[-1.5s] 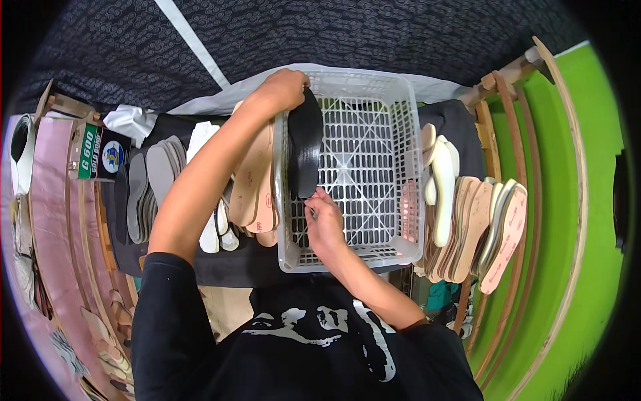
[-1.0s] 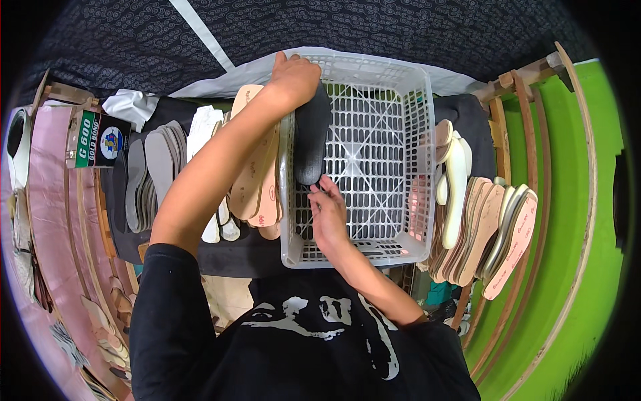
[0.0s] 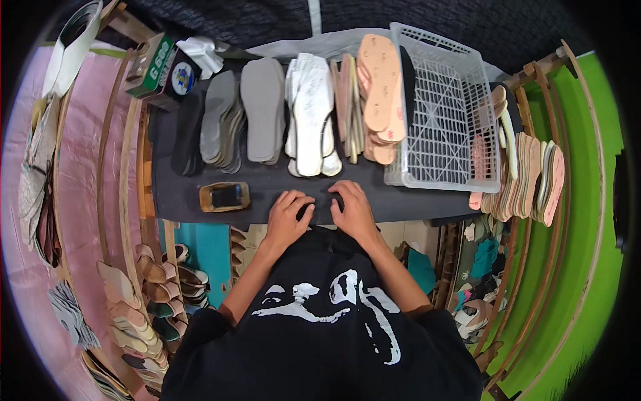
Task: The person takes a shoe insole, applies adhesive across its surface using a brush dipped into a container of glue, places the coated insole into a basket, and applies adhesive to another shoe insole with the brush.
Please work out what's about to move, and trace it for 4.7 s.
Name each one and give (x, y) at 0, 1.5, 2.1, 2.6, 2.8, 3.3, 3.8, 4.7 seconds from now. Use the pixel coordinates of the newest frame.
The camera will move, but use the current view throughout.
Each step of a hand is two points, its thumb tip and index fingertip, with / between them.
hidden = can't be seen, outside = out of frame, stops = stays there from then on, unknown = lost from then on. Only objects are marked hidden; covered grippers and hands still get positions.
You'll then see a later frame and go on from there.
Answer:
black insole: (187, 130) (193, 126) (199, 126) (210, 173) (240, 186) (315, 199) (302, 202) (318, 202)
left hand: (311, 206)/(311, 201) (194, 168)/(176, 147) (174, 150)/(193, 142) (155, 158)/(177, 142) (162, 187)/(186, 170) (257, 211)/(266, 204) (235, 213)/(222, 198) (237, 208)/(224, 178)
right hand: (334, 202)/(333, 192) (194, 186)/(194, 164) (197, 163)/(207, 152) (241, 207)/(244, 189) (303, 205)/(305, 189) (355, 206)/(358, 188) (302, 206)/(301, 189) (233, 198)/(233, 188)

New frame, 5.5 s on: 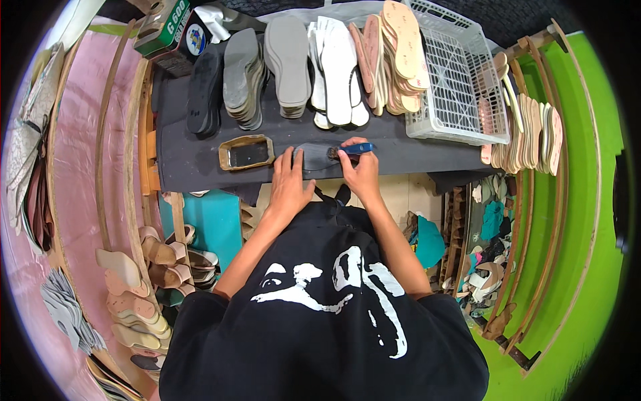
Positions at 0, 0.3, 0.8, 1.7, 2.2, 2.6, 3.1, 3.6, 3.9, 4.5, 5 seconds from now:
blue-handled brush: (350, 150) (374, 148) (370, 143) (348, 141) (324, 145) (341, 139) (327, 146) (310, 158) (313, 155) (322, 162) (318, 165)
left hand: (310, 181)/(300, 150) (314, 179)/(305, 155) (310, 183)/(308, 170) (299, 194)/(309, 174) (297, 189)/(306, 173) (295, 189)/(300, 174) (295, 182)/(294, 173) (293, 183)/(290, 180) (293, 183)/(290, 180) (295, 182)/(294, 172) (294, 182)/(294, 172)
right hand: (343, 149)/(349, 144) (371, 146)/(376, 141) (369, 140)/(372, 135) (346, 141)/(349, 134) (325, 150)/(326, 141) (337, 142)/(339, 135) (322, 154)/(322, 144) (312, 163)/(311, 155) (312, 163)/(312, 154) (318, 169)/(318, 163) (315, 173)/(314, 165)

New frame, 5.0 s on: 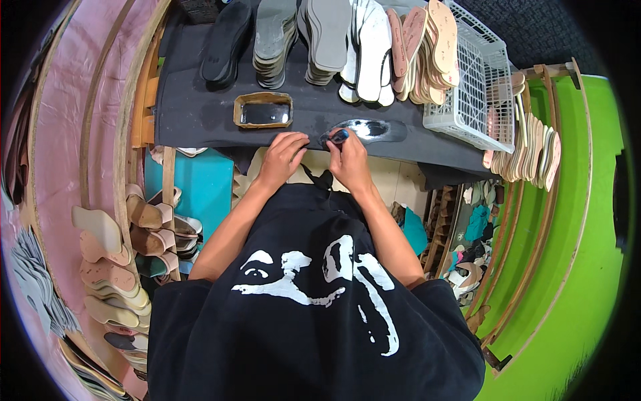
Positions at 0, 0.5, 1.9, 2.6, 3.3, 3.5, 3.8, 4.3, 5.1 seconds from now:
blue-handled brush: (335, 137) (335, 134) (377, 128) (331, 142) (389, 122) (421, 123) (402, 116) (415, 122) (402, 129)
right hand: (331, 144)/(333, 136) (327, 141)/(331, 133) (380, 132)/(383, 122) (341, 148)/(339, 137) (384, 122)/(390, 118) (414, 120)/(421, 117) (401, 115)/(408, 111) (410, 119)/(418, 116) (398, 130)/(403, 124)

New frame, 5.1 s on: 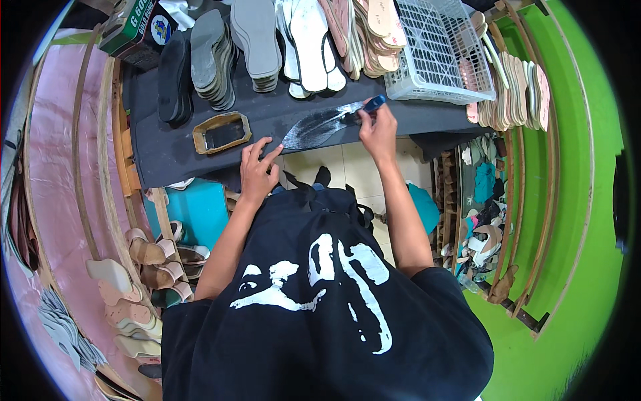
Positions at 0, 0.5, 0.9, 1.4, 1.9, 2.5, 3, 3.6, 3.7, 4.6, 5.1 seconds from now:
blue-handled brush: (367, 108) (367, 115) (352, 119) (367, 114) (373, 102) (368, 104) (339, 118) (360, 121) (357, 121) (300, 132) (358, 107)
right hand: (363, 110)/(366, 103) (364, 116)/(370, 110) (348, 124)/(351, 115) (371, 116)/(374, 109) (366, 102)/(373, 98) (358, 105)/(364, 101) (334, 122)/(338, 117) (347, 123)/(352, 118) (345, 125)/(350, 119) (315, 136)/(310, 124) (360, 106)/(363, 98)

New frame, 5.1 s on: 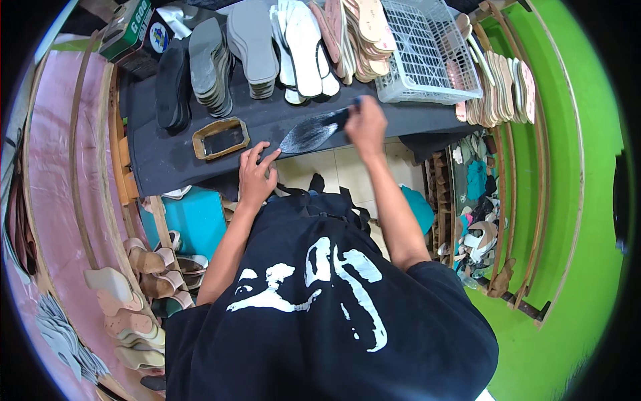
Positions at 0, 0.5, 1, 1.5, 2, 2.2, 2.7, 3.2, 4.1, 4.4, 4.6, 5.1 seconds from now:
blue-handled brush: (351, 110) (370, 101) (345, 114) (291, 139) (320, 135) (326, 137) (296, 150) (345, 123) (347, 112) (317, 119) (361, 111) (366, 110)
right hand: (352, 110)/(355, 102) (359, 103)/(364, 96) (335, 116)/(341, 111) (299, 138)/(297, 128) (331, 135)/(325, 124) (325, 141)/(324, 132) (303, 152)/(299, 142) (353, 122)/(353, 113) (350, 115)/(350, 104) (316, 124)/(317, 116) (362, 114)/(364, 102) (360, 114)/(364, 107)

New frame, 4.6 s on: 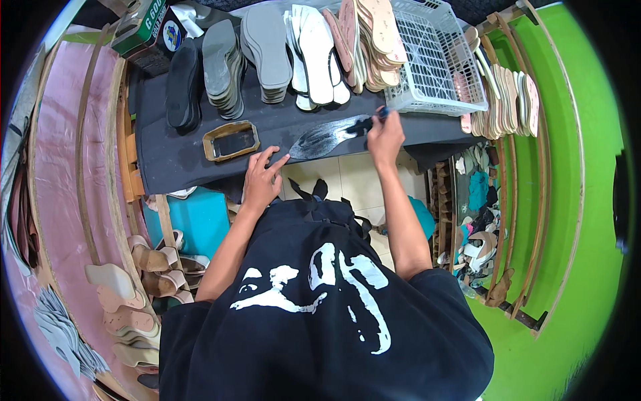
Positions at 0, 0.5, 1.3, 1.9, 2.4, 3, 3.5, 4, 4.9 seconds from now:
blue-handled brush: (370, 120) (374, 119) (354, 120) (352, 124) (369, 121) (344, 133) (345, 139) (370, 125) (257, 130)
left hand: (276, 174)/(288, 156) (274, 174)/(287, 156) (275, 176)/(286, 158) (277, 175)/(289, 158) (277, 174)/(288, 156) (276, 174)/(287, 157) (277, 174)/(287, 156) (277, 180)/(287, 161) (227, 171)/(210, 158)
right hand: (370, 123)/(373, 111) (368, 123)/(372, 116) (348, 124)/(350, 117) (353, 125)/(353, 115) (365, 125)/(367, 115) (351, 137)/(350, 127) (353, 141)/(350, 130) (362, 126)/(366, 121) (256, 136)/(265, 115)

